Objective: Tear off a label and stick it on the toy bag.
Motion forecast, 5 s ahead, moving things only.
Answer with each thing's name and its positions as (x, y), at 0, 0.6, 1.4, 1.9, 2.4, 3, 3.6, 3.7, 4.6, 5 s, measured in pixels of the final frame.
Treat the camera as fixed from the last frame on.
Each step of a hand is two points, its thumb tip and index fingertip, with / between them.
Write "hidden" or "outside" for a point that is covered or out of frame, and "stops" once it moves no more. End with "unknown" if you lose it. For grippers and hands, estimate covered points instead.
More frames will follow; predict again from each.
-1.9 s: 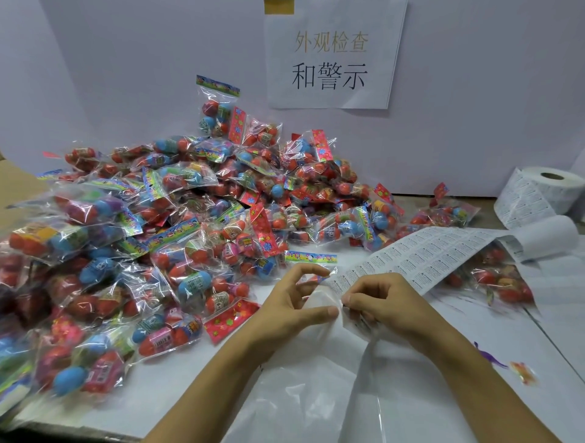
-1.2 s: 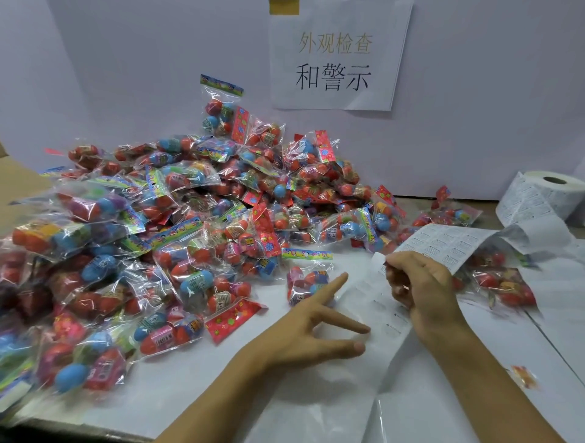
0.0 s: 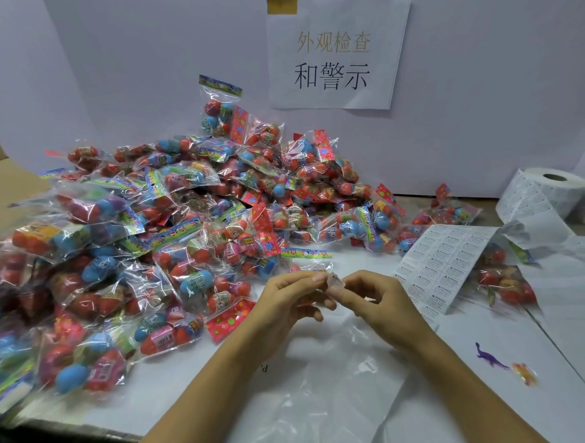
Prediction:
small white warning label: (333, 280) (376, 228) (394, 225) (392, 227) (333, 283) (335, 286) (328, 282) stops
toy egg bag with blue-green header: (306, 270) (310, 282) (324, 288) (320, 269) (316, 258) (317, 260) (313, 257) (307, 256) (312, 261) (311, 259)
left hand: (324, 276)/(339, 286) (318, 294)/(308, 272) (320, 274)/(320, 271) (333, 293)/(312, 262) (321, 279)/(306, 255) (325, 283)/(308, 256) (326, 283)/(305, 252) (322, 280)/(302, 252) (323, 281)/(305, 260) (322, 278)/(304, 258)
right hand: (328, 289)/(337, 297) (338, 283)/(361, 233) (344, 279)/(379, 230) (366, 259)/(382, 235) (342, 285)/(342, 292) (337, 288)/(343, 296) (336, 283)/(349, 289) (347, 271)/(360, 282) (340, 277)/(337, 291) (340, 280)/(335, 289)

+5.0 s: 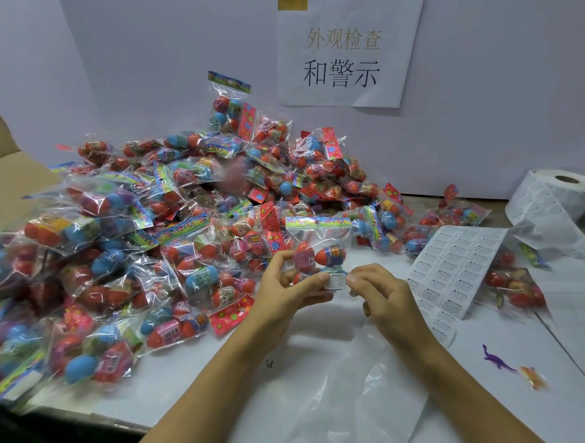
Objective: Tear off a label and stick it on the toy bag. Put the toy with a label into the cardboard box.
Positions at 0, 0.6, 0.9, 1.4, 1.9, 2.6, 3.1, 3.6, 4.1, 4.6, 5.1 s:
small white warning label: (335, 281) (335, 277) (334, 278) (334, 281) (335, 286) (336, 287) (334, 281) (342, 292) (378, 305) (531, 430) hidden
toy egg bag with blue-green header: (318, 257) (320, 257) (320, 257) (319, 257) (322, 260) (322, 260) (321, 258) (328, 265) (363, 280) (491, 392) hidden
left hand: (328, 276)/(311, 256) (335, 284)/(314, 254) (336, 286)/(314, 255) (335, 286)/(313, 255) (329, 277)/(313, 257) (328, 280)/(314, 257) (335, 284)/(314, 253) (311, 284)/(319, 265) (357, 300)/(343, 287) unknown
right hand: (347, 278)/(341, 287) (343, 280)/(342, 282) (341, 283)/(340, 280) (342, 284)/(342, 282) (342, 277)/(343, 286) (344, 279)/(344, 286) (341, 283)/(342, 284) (346, 273)/(344, 273) (369, 283)/(368, 286) (505, 394)/(509, 392) outside

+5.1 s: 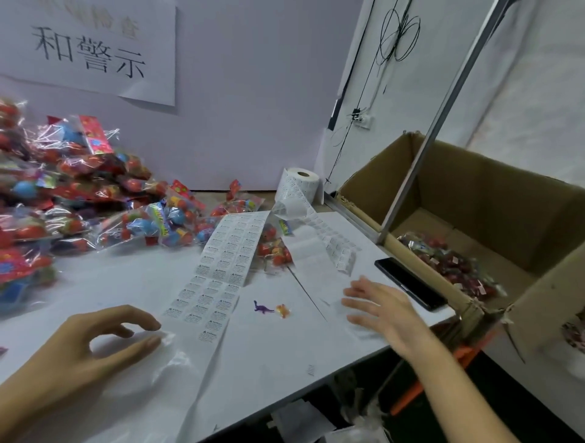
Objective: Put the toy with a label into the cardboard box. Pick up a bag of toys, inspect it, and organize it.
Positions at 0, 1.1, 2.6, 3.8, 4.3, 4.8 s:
toy egg bag with red header: hidden outside outside (63, 262) (64, 276) (82, 284)
left hand: (147, 341)/(147, 318) (16, 285)/outside (16, 291)/outside (93, 288)/(77, 261) (96, 318)/(82, 277) (79, 276)/(84, 282)
right hand: (366, 277)/(354, 283) (109, 295)/(112, 308) (109, 296)/(108, 307) (101, 285)/(100, 290) (91, 292)/(93, 297) (102, 302)/(104, 296)

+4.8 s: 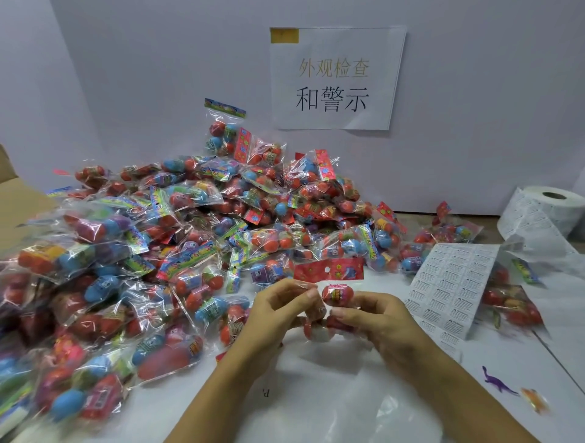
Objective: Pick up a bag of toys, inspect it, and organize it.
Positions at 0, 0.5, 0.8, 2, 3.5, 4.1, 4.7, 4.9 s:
toy egg bag with red header: (327, 301) (330, 313) (332, 316) (331, 306) (327, 296) (328, 278) (327, 284) (328, 284)
left hand: (320, 291)/(320, 295) (321, 301)/(320, 304) (320, 301)/(320, 306) (323, 291)/(326, 300) (321, 292)/(320, 283) (314, 287)/(305, 271) (315, 290)/(318, 282) (315, 290)/(317, 281)
right hand: (332, 318)/(329, 309) (334, 300)/(326, 304) (335, 303)/(330, 309) (343, 289)/(332, 297) (336, 296)/(339, 292) (350, 292)/(342, 274) (345, 283)/(338, 276) (346, 284)/(340, 273)

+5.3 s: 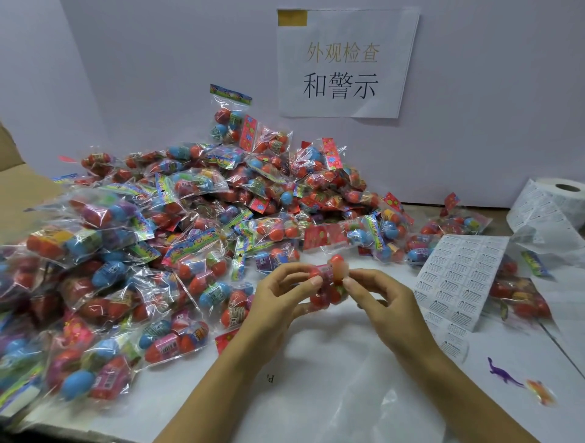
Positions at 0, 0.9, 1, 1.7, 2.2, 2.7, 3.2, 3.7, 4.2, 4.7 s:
toy egg bag with red header: (327, 273) (335, 269) (335, 269) (337, 308) (338, 309) (333, 319) (332, 319) (332, 317) (332, 317) (331, 311)
left hand: (321, 277)/(319, 268) (319, 278)/(318, 268) (319, 278)/(317, 269) (291, 251)/(326, 287) (331, 291)/(333, 283) (329, 286)/(329, 289) (323, 276)/(332, 277) (317, 268)/(333, 275) (341, 289)/(330, 285) (326, 283)/(330, 282)
right hand: (346, 281)/(346, 273) (344, 285)/(333, 271) (344, 286)/(333, 272) (358, 276)/(357, 271) (359, 272)/(348, 265) (348, 280)/(337, 284) (349, 283)/(338, 284) (351, 277)/(338, 281) (343, 284)/(343, 269) (347, 284)/(351, 260)

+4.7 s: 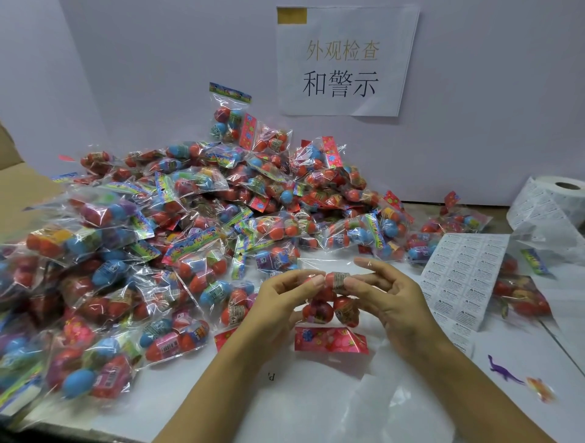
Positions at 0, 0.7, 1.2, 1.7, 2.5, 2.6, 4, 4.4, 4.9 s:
toy egg bag with red header: (332, 309) (330, 299) (331, 299) (332, 301) (319, 283) (327, 276) (332, 285) (334, 295) (329, 288)
left hand: (326, 281)/(331, 280) (313, 271)/(307, 275) (305, 262)/(312, 274) (318, 274)/(324, 272) (297, 265)/(304, 264) (302, 267)/(300, 257) (325, 279)/(327, 283) (319, 286)/(327, 287) (324, 283)/(292, 236)
right hand: (348, 282)/(352, 258) (361, 277)/(359, 274) (366, 269)/(355, 267) (357, 277)/(351, 266) (357, 265)/(343, 270) (342, 279)/(336, 276) (348, 281)/(341, 281) (344, 289)/(339, 288) (360, 274)/(359, 262)

